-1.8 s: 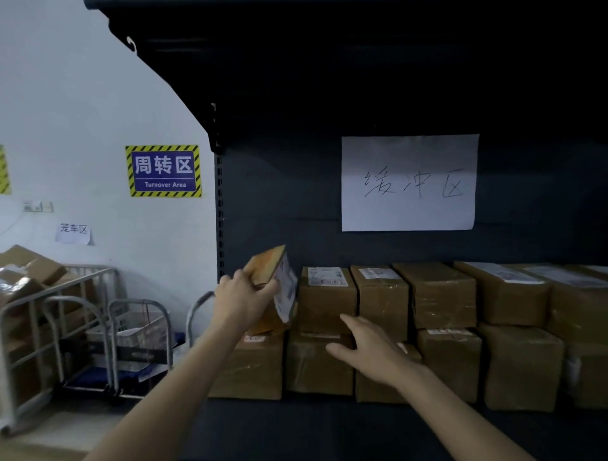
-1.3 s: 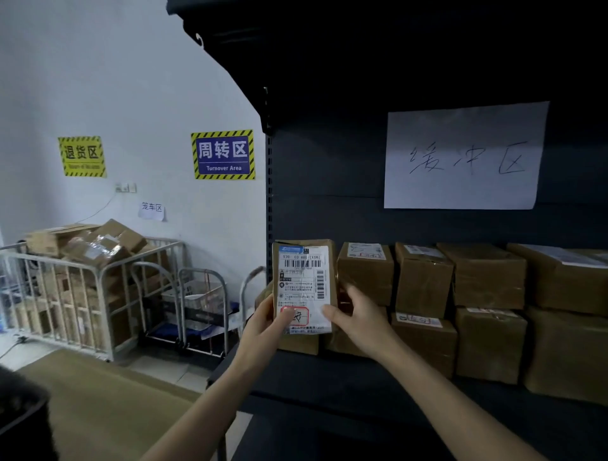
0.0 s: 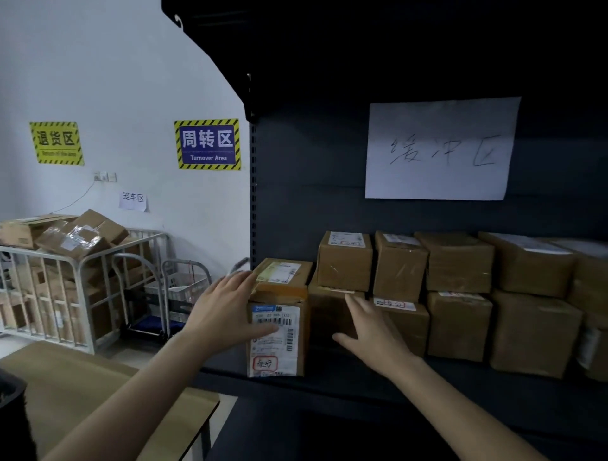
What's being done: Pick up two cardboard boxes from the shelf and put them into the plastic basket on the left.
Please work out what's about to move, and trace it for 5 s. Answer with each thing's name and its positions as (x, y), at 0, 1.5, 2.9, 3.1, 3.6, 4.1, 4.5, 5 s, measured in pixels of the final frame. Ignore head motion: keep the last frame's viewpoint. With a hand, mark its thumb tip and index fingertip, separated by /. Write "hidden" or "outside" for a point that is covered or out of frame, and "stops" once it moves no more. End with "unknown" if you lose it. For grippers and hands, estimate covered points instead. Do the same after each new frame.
wide cardboard box with scribbled label: (344, 260) (344, 257) (333, 232) (307, 233) (287, 256) stops
narrow cardboard box with small label: (399, 266) (399, 266) (399, 266) (399, 266) (399, 266) (399, 266) (388, 263) (382, 237)
left hand: (288, 324)/(263, 260) (334, 270)/(327, 252) (318, 236)/(306, 223) (292, 235)/(283, 225) (280, 236)/(267, 232) (373, 242)/(356, 227) (381, 241)/(373, 252) (374, 261)/(365, 240)
right hand: (329, 329)/(342, 285) (352, 264)/(369, 244) (341, 260)/(357, 230) (315, 256)/(328, 230) (304, 258)/(314, 238) (406, 257)/(419, 241) (401, 263)/(413, 252) (390, 260)/(404, 245)

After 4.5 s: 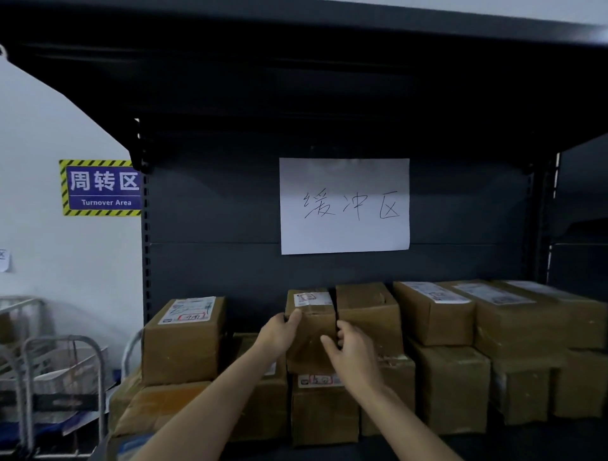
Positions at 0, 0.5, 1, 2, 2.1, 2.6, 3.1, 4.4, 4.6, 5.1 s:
narrow cardboard box with small label: (311, 329) (300, 304) (282, 307) (259, 337) stops
taped cardboard box with pale blue label: (370, 316) (370, 316) (370, 316) (370, 316) (371, 318) (350, 320) (323, 335) (327, 342) stops
left hand: (300, 307)/(294, 317) (292, 336)/(282, 308) (270, 344)/(259, 311) (346, 310)/(328, 299) (350, 309)/(340, 317) (326, 327)/(327, 342) (294, 343)/(311, 348) (315, 322)/(308, 295) (349, 350)/(346, 315) (388, 386)/(368, 360)
right hand: (323, 331)/(335, 314) (311, 331)/(324, 309) (292, 340)/(304, 316) (396, 322)/(408, 305) (389, 329)/(395, 316) (366, 332)/(360, 302) (337, 342)/(323, 312) (357, 343)/(364, 317) (392, 358)/(396, 333) (400, 377)/(410, 361)

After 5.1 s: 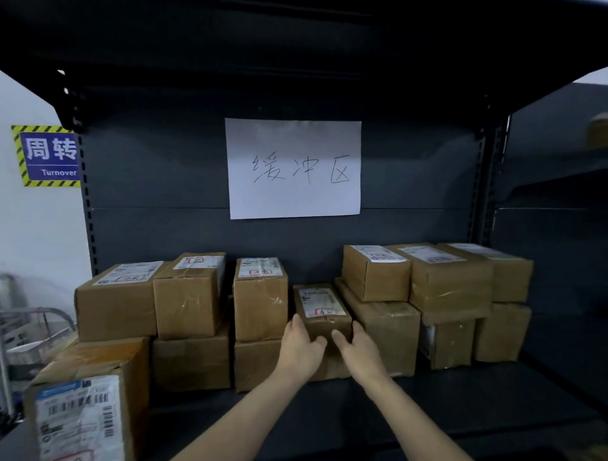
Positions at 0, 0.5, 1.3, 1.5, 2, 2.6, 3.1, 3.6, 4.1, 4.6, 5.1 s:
small cardboard box with orange tape: (90, 404) (90, 404) (90, 404) (90, 404) (90, 404) (90, 404) (98, 402) (26, 428) outside hidden hidden
long cardboard box with blue-marked label: (323, 328) (339, 369) (246, 395) (188, 383) (196, 383) (196, 377) (184, 379) (140, 387) outside hidden hidden
left hand: (321, 336)/(307, 315) (313, 335)/(304, 329) (215, 446)/(210, 395) (170, 444)/(153, 402) (167, 455)/(154, 406) outside (99, 458)/(72, 418) outside outside unknown
right hand: (333, 328)/(348, 316) (361, 341)/(358, 341) (262, 442)/(289, 383) (215, 429)/(243, 373) (212, 451)/(237, 392) (204, 444)/(223, 388) (189, 443)/(212, 372) (152, 460)/(172, 382) outside unknown

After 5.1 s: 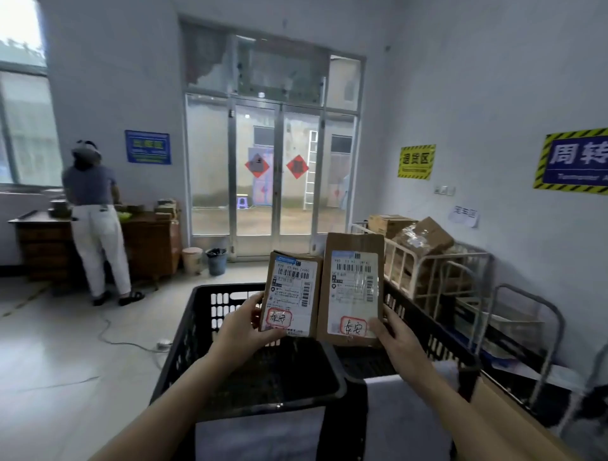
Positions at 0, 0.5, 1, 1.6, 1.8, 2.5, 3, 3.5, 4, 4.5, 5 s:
small cardboard box with orange tape: (291, 295) (223, 306) (225, 329) (226, 353) (226, 355) (225, 355) (226, 346) (227, 353) (227, 353) (227, 353) hidden
long cardboard box with blue-marked label: (351, 289) (269, 295) (261, 321) (259, 344) (259, 345) (259, 344) stops
left hand: (288, 333)/(275, 293) (222, 335)/(207, 312) (226, 350)/(213, 337) (224, 366)/(213, 360) (222, 367)/(212, 361) (229, 365)/(229, 347) (240, 357)/(235, 333) (239, 336)/(228, 308) (255, 346)/(243, 314) (320, 368)/(309, 325) (483, 417)/(464, 369)
right hand: (368, 317)/(366, 301) (284, 310)/(285, 303) (274, 330)/(275, 328) (268, 348)/(267, 352) (271, 347)/(267, 349) (254, 349)/(255, 343) (252, 342)/(257, 330) (259, 332)/(268, 317) (280, 341)/(294, 319) (359, 374)/(376, 343) outside

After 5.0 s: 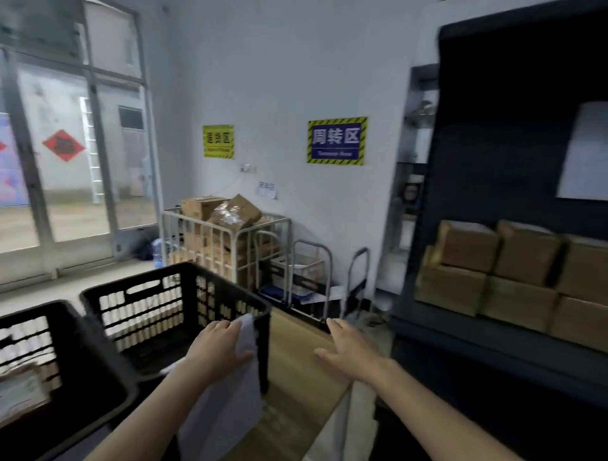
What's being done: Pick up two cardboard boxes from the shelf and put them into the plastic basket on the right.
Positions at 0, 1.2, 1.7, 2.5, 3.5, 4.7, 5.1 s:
left hand: (256, 348)/(243, 318) outside/(593, 327) outside outside outside outside (599, 251)/(560, 234)
right hand: (312, 347)/(327, 314) outside outside outside outside outside outside

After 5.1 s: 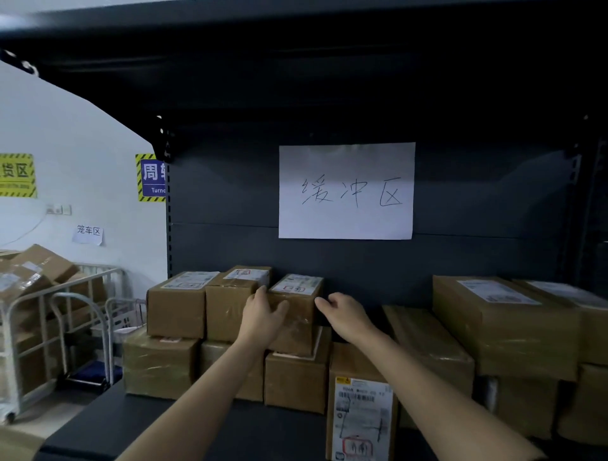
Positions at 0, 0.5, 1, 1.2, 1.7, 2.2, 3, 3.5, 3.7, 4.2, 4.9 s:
taped cardboard box with pale blue label: (295, 312) (297, 317) (278, 316) (275, 358) (276, 396) (275, 397) (286, 398) (226, 411) (152, 442) outside hidden
small cardboard box with yellow-marked label: (362, 407) (362, 407) (362, 407) (362, 407) (362, 407) (362, 407) (365, 411) (316, 411) (253, 430) outside outside
left hand: (286, 299)/(264, 281) (271, 295)/(280, 297) (256, 359)/(253, 334) (256, 415)/(245, 376) (260, 458)/(247, 400) (268, 457)/(249, 402) outside/(268, 415) outside/(205, 437) outside outside unknown
right hand: (317, 297)/(323, 309) (312, 300)/(311, 309) (293, 354)/(303, 337) (284, 408)/(296, 389) (287, 460)/(303, 421) outside/(412, 431) (376, 453)/(372, 400) (323, 452)/(314, 399) outside/(255, 432) outside outside

